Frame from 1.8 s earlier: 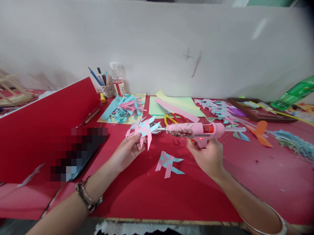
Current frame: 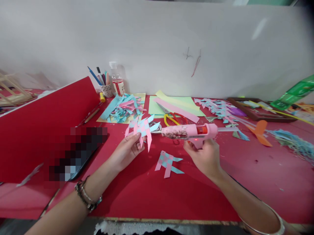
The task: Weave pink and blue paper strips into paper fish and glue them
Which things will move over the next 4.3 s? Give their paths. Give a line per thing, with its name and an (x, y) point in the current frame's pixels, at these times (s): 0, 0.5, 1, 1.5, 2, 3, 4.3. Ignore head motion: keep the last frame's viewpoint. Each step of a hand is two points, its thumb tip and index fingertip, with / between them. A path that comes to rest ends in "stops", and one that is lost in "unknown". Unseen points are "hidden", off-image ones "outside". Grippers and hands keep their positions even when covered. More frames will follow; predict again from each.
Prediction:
pink hot glue gun: (192, 132) (191, 132) (191, 132) (191, 133) (190, 133) (190, 132) (209, 125)
pink and blue woven paper fish: (142, 129) (141, 128) (141, 128) (141, 128) (141, 127) (141, 128) (134, 125)
left hand: (142, 133)/(140, 142) (143, 134)/(140, 143) (142, 134)/(139, 144) (142, 134)/(139, 145) (142, 133)/(138, 144) (142, 134)/(138, 145) (136, 130)/(134, 138)
right hand: (187, 141)/(197, 151) (187, 141)/(196, 150) (187, 142)/(195, 149) (188, 142)/(196, 149) (188, 143)/(195, 150) (187, 143)/(194, 149) (207, 134)/(213, 132)

